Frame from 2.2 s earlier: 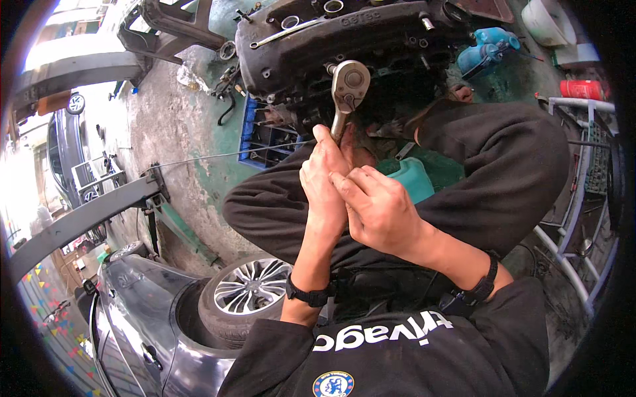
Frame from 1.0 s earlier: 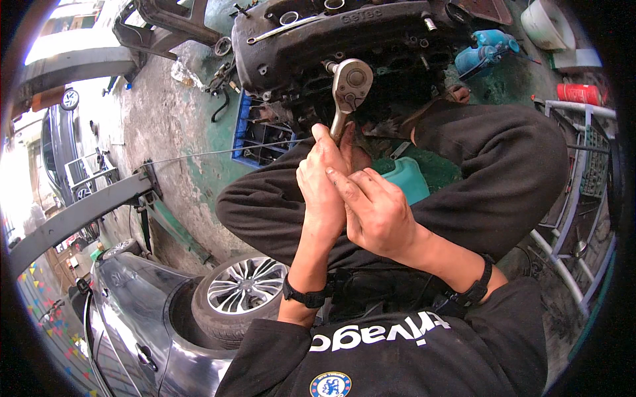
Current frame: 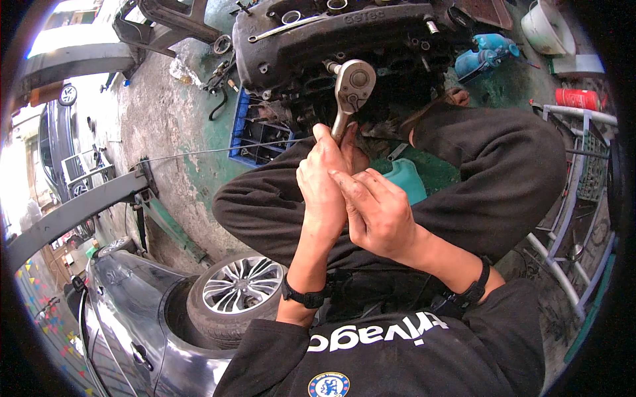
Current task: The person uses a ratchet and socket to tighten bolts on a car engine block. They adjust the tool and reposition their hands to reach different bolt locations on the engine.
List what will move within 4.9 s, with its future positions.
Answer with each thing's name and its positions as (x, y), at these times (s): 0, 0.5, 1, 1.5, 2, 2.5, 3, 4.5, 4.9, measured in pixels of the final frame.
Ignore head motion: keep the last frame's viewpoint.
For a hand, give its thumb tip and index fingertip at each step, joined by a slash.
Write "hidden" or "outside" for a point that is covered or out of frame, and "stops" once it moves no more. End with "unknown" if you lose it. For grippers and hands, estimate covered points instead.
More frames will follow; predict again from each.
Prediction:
silver ratchet wrench with extension and socket: (345, 111) (338, 90) (309, 123) (314, 122) (315, 123) (342, 121) (330, 124) (380, 101) (298, 49)
left hand: (349, 132)/(328, 144) (355, 145)/(340, 130) (290, 129)/(284, 134) (383, 156)/(389, 157) (279, 144)/(269, 159) (338, 173)/(329, 162) (326, 63)/(321, 82) (322, 79)/(325, 76) (326, 80)/(326, 71)
right hand: (346, 202)/(338, 177) (327, 100)/(363, 58) (312, 106)/(342, 87) (304, 133)/(318, 98) (312, 96)/(330, 77) (323, 107)/(339, 85) (319, 132)/(335, 90) (317, 120)/(314, 109) (299, 108)/(288, 83)

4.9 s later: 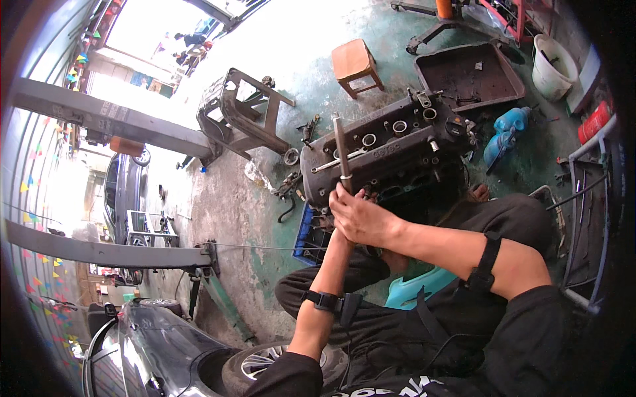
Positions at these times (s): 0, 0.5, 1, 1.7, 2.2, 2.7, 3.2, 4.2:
silver ratchet wrench with extension and socket: (346, 177) (327, 189) (341, 242) (366, 225) (361, 208) (347, 245) (345, 227) (385, 174)
left hand: (368, 198)/(370, 190) (370, 192)/(375, 190) (365, 198)/(375, 198) (333, 273)/(337, 266) (395, 270)/(397, 263) (403, 263)/(401, 250) (359, 258)/(356, 236) (357, 220)/(345, 201)
right hand: (344, 221)/(337, 204) (340, 212)/(339, 192) (358, 237)/(354, 225) (356, 237)/(359, 228) (350, 241)/(340, 226) (362, 256)/(361, 240) (357, 236)/(362, 218) (355, 196)/(363, 187)

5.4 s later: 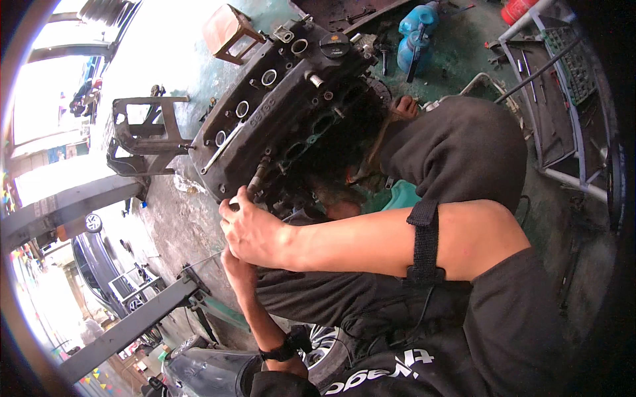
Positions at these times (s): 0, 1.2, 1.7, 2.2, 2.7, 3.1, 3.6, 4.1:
silver ratchet wrench with extension and socket: (248, 194) (229, 173) (228, 192) (239, 201) (253, 145) (216, 147) (217, 169) (213, 216)
left hand: (248, 238)/(245, 229) (210, 175)/(229, 154) (200, 202)/(196, 183) (276, 244)/(276, 239) (238, 226)/(222, 215) (230, 179)/(238, 167) (212, 197)/(200, 185) (229, 228)/(240, 238)
right hand: (239, 243)/(235, 227) (258, 222)/(253, 216) (257, 235)/(261, 232) (240, 216)/(253, 173) (241, 206)/(232, 190) (257, 207)/(244, 202) (257, 241)/(261, 232) (274, 169)/(280, 159)

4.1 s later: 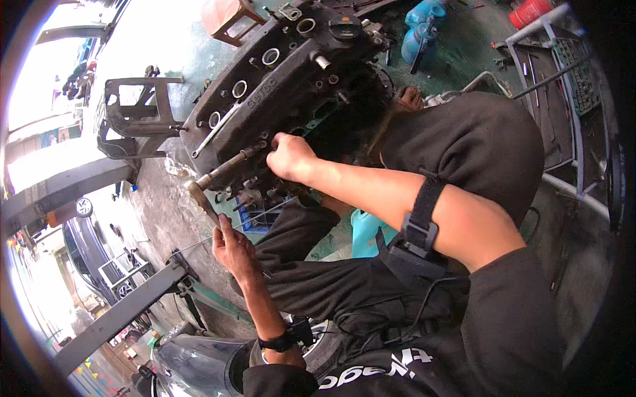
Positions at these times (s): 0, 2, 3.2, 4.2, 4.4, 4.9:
silver ratchet wrench with extension and socket: (204, 202) (237, 230) (252, 227) (383, 183) (405, 179) (392, 150)
left hand: (221, 216)/(231, 227) (259, 240)/(251, 225) (267, 237)/(270, 236) (395, 201)/(389, 212) (406, 198)/(390, 196) (374, 188)/(359, 178)
right hand: (270, 154)/(276, 144) (576, 167)/(567, 167) (440, 184)/(440, 184) (453, 160)/(457, 106) (392, 135)/(392, 115) (397, 101)/(388, 89)

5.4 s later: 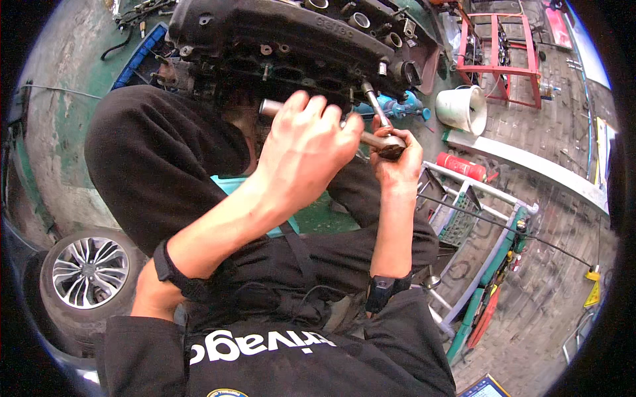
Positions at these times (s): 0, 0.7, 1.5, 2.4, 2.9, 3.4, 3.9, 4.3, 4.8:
silver ratchet wrench with extension and socket: (366, 138) (358, 120) (361, 129) (365, 142) (345, 111) (357, 144) (384, 153) (401, 112) (407, 124)
left hand: (347, 143)/(345, 123) (347, 130)/(298, 127) (308, 139)/(294, 137) (343, 182)/(334, 187) (321, 129)/(306, 125) (315, 176)/(305, 168) (182, 27)/(186, 35) (184, 24)/(184, 30) (185, 19)/(178, 38)
right hand: (396, 128)/(383, 118) (394, 106)/(388, 95) (404, 109)/(399, 105) (384, 95)/(384, 91) (388, 79)/(383, 84) (388, 95)/(387, 94) (389, 109)/(394, 106) (397, 117)/(402, 107) (392, 121)/(403, 103)

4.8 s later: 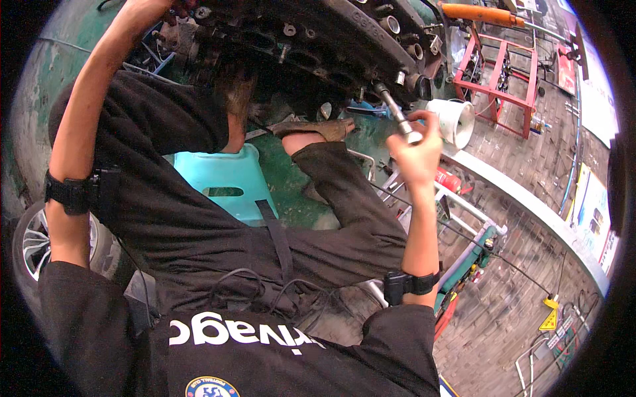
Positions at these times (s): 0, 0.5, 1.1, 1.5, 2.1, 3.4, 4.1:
silver ratchet wrench with extension and socket: (411, 137) (409, 140) (420, 139) (430, 133) (402, 151) (407, 141) (383, 141)
right hand: (398, 131)/(412, 115) (401, 133)/(410, 114) (408, 133)/(419, 115) (421, 132)/(425, 115) (412, 130)/(418, 116) (402, 133)/(410, 120) (390, 129)/(407, 112)

